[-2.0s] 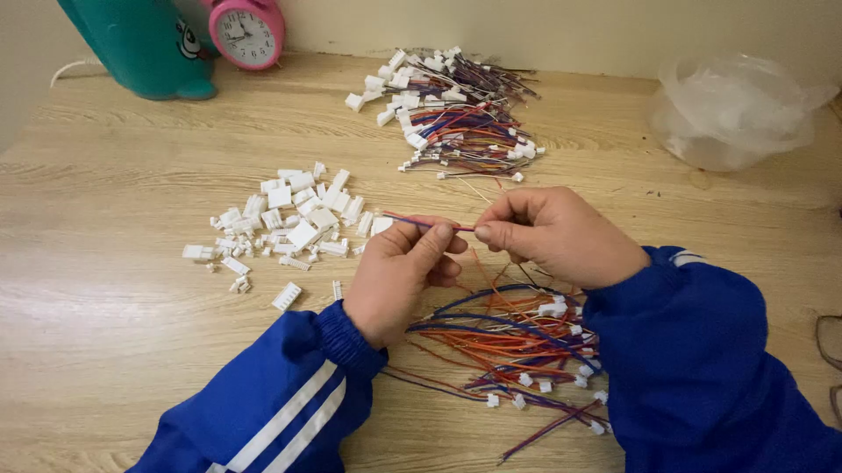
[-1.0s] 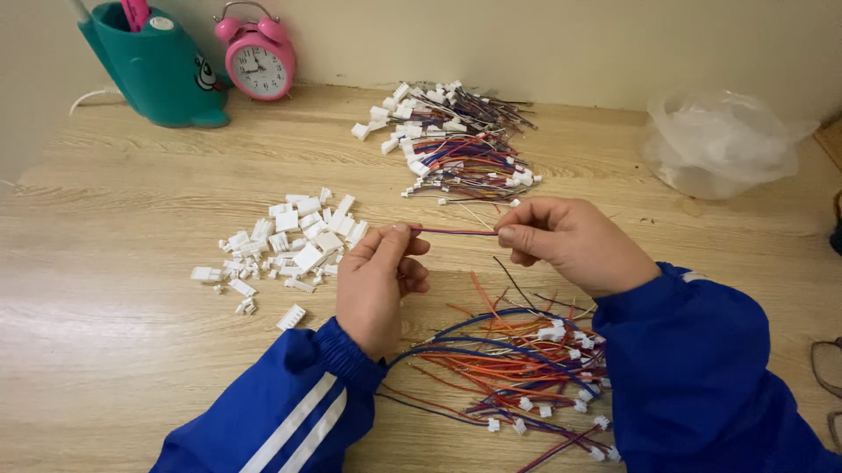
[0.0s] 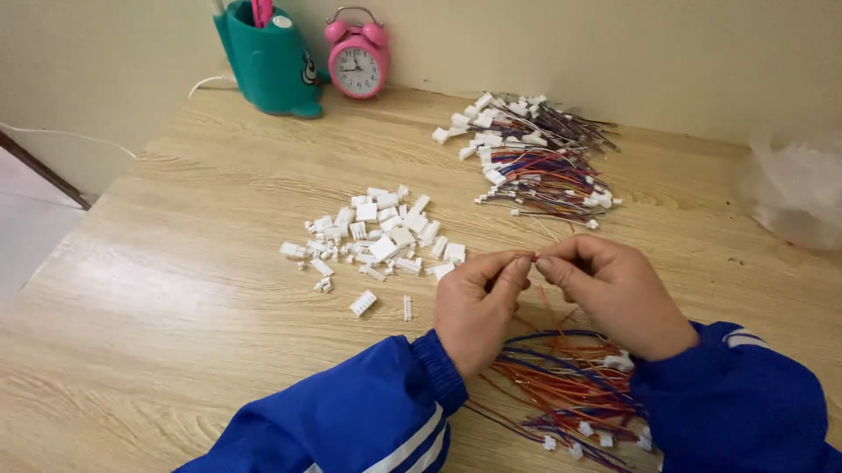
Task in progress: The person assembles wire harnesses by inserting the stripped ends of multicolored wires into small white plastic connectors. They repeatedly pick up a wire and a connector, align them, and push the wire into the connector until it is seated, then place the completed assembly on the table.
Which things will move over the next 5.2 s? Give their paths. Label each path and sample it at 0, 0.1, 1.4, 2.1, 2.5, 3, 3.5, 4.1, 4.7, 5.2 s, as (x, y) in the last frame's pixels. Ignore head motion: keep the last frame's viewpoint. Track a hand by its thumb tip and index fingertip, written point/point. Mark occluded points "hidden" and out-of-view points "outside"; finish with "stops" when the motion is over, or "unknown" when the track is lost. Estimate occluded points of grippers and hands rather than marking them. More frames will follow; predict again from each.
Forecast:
multicolored wire harness: (537, 256) (538, 258) (563, 263) (562, 262) (560, 263) (562, 262) (564, 264) (554, 276) stops
left hand: (524, 258)/(531, 253) (524, 259)/(534, 260) (430, 267)/(423, 271) (410, 240)/(414, 244) (391, 251)/(415, 254) (414, 252)/(409, 256) (422, 252)/(423, 247) (515, 283)/(514, 259) (522, 288)/(522, 265) (520, 287)/(521, 266)
right hand: (544, 261)/(539, 263) (546, 261)/(541, 264) (557, 264)/(548, 265) (559, 265)/(552, 265) (560, 266)/(551, 266) (559, 266)/(551, 267) (558, 267)/(552, 271) (549, 283)/(542, 274) (552, 286)/(549, 284) (554, 286)/(551, 284)

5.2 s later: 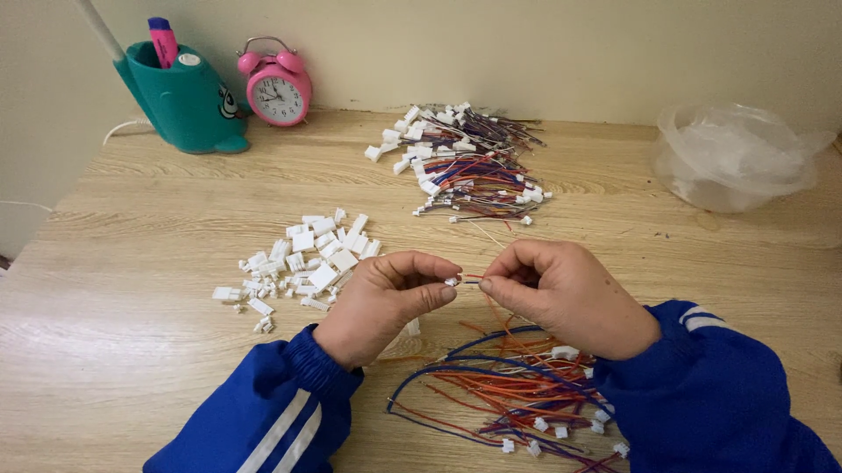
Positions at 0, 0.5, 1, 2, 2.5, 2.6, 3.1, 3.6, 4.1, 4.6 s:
left hand: (459, 293)/(458, 271) (462, 294)/(460, 272) (454, 282)/(463, 269) (446, 278)/(452, 254) (448, 279)/(454, 255) (450, 279)/(455, 255) (455, 283)/(455, 256) (453, 279)/(454, 256) (449, 276)/(450, 252) (455, 286)/(457, 258)
right hand: (488, 287)/(486, 285) (488, 292)/(491, 289) (488, 289)/(491, 286) (487, 289)/(491, 288) (489, 289)/(493, 289) (489, 290)/(493, 291) (485, 291)/(493, 292) (484, 288)/(489, 288) (485, 259)/(475, 270) (486, 289)/(499, 299)

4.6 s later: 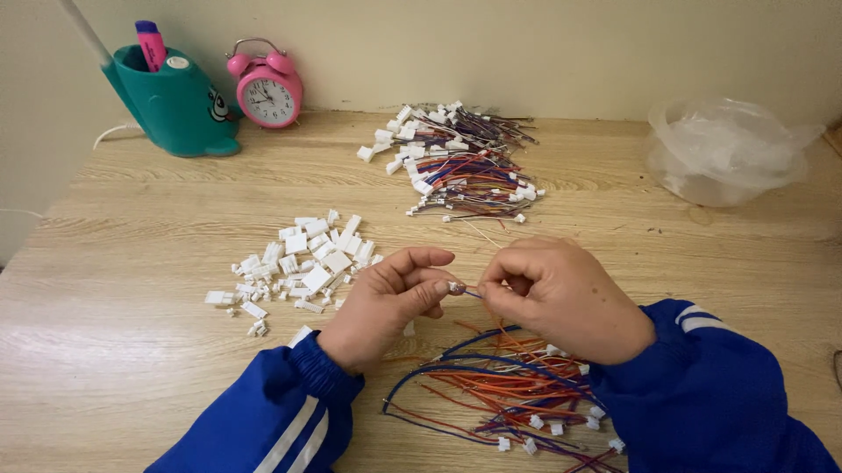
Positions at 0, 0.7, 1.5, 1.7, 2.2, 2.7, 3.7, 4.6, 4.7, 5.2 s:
multicolored wire harness: (484, 292) (482, 294) (483, 289) (483, 287) (479, 282) (468, 271) (477, 250) (490, 255) stops
small white connector: (453, 286) (457, 287) (458, 285) (458, 283) (456, 279) (437, 268) (455, 226) stops
left hand: (448, 285)/(450, 257) (451, 285)/(452, 260) (456, 284)/(452, 263) (456, 281)/(453, 261) (448, 278)/(451, 262) (434, 265)/(434, 248) (318, 295)/(315, 279) (358, 275)/(349, 279) (384, 272)/(377, 276) (424, 293)/(438, 295)
right hand: (478, 288)/(491, 297) (480, 288)/(494, 299) (479, 284)/(486, 298) (481, 279)/(485, 294) (480, 278)/(486, 292) (474, 278)/(470, 281) (512, 245)/(515, 240) (527, 341)/(530, 336) (531, 341)/(536, 335) (533, 332)/(524, 318)

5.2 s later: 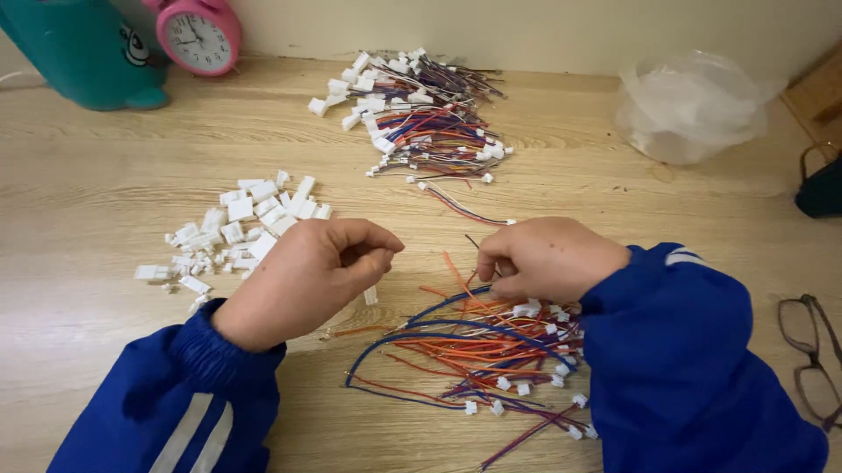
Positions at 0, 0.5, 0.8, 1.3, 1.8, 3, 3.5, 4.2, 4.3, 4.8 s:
short dark wire: hidden (468, 288) (474, 277) (458, 272) (424, 213) (429, 229) (466, 226) (472, 228) stops
left hand: (383, 256)/(399, 258) (391, 261)/(408, 267) (401, 260)/(412, 261) (424, 273)/(427, 265) (380, 211)/(390, 219) (413, 228)/(416, 224) (417, 233)/(421, 225) (410, 241)/(417, 222) (412, 242)/(416, 223) (416, 249)/(418, 230)
right hand: (499, 293)/(490, 280) (493, 291)/(503, 286) (494, 287)/(494, 285) (483, 275)/(488, 277) (495, 210)/(489, 180) (438, 236)/(431, 244) (451, 228)/(444, 223) (458, 235)/(457, 229) (459, 233)/(458, 230) (459, 232)/(454, 235)

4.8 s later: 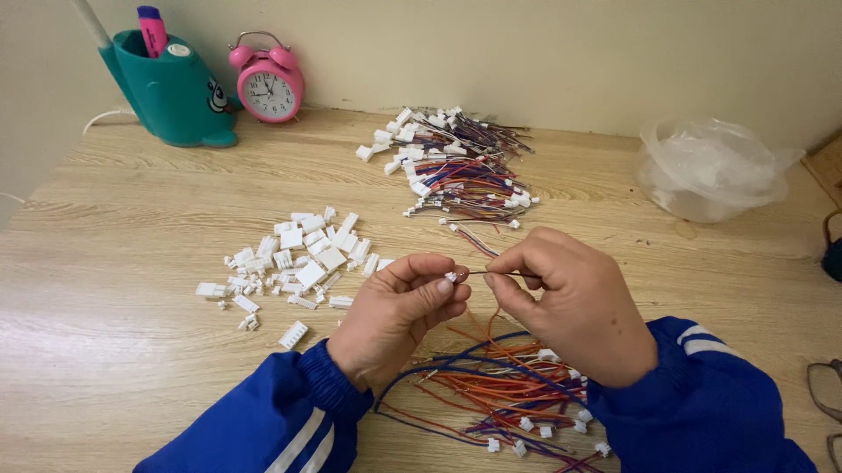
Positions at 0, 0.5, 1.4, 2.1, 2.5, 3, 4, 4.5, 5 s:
small white connector: (451, 276) (457, 280) (408, 245) (421, 254) (433, 263) (444, 271) (449, 275) stops
short dark wire: (504, 273) (504, 281) (458, 234) (477, 250) (484, 263) (473, 270) (475, 276) stops
short dark wire: hidden hidden (516, 306) (553, 236) (528, 274) (477, 280) stops
left hand: (448, 284)/(450, 267) (453, 289)/(452, 266) (410, 251)/(403, 231) (421, 262)/(418, 243) (435, 269)/(433, 253) (445, 277)/(436, 251) (451, 284)/(442, 257) stops
right hand: (491, 271)/(486, 273) (485, 283)/(487, 280) (511, 298)/(525, 299) (557, 230)/(559, 240) (518, 286)/(501, 267) (492, 282)/(492, 279) (492, 278)/(499, 288) stops

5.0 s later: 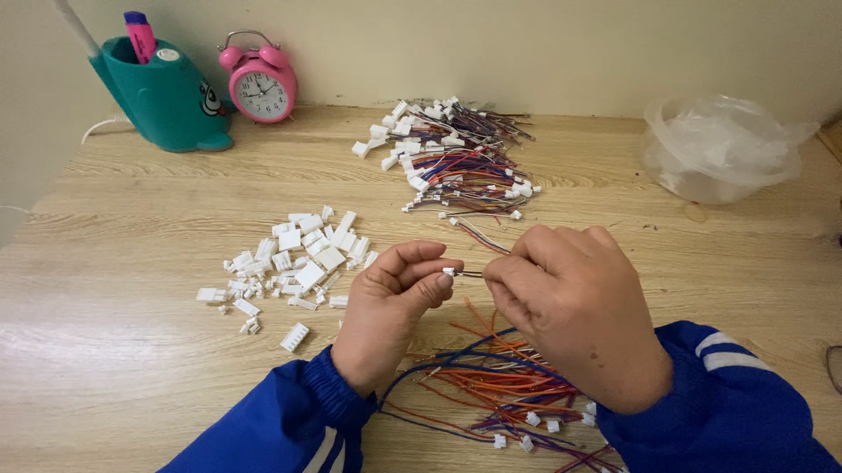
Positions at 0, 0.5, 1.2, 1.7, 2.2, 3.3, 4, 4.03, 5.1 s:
short dark wire: (474, 272) (474, 272) (473, 270) (468, 274) (470, 275) (473, 272) hidden hidden (477, 233)
left hand: (449, 280)/(442, 252) (450, 279)/(442, 253) (453, 283)/(446, 255) (453, 282)/(447, 256) (456, 286)/(448, 257) (444, 271)/(449, 251) (454, 278)/(460, 263) (450, 274)/(457, 260) (432, 261)/(433, 256)
right hand: (489, 275)/(495, 280) (492, 273)/(493, 280) (483, 268)/(488, 272) (473, 272)/(481, 278) (483, 264)/(489, 277) (481, 261)/(488, 273) (474, 280)/(478, 285) stops

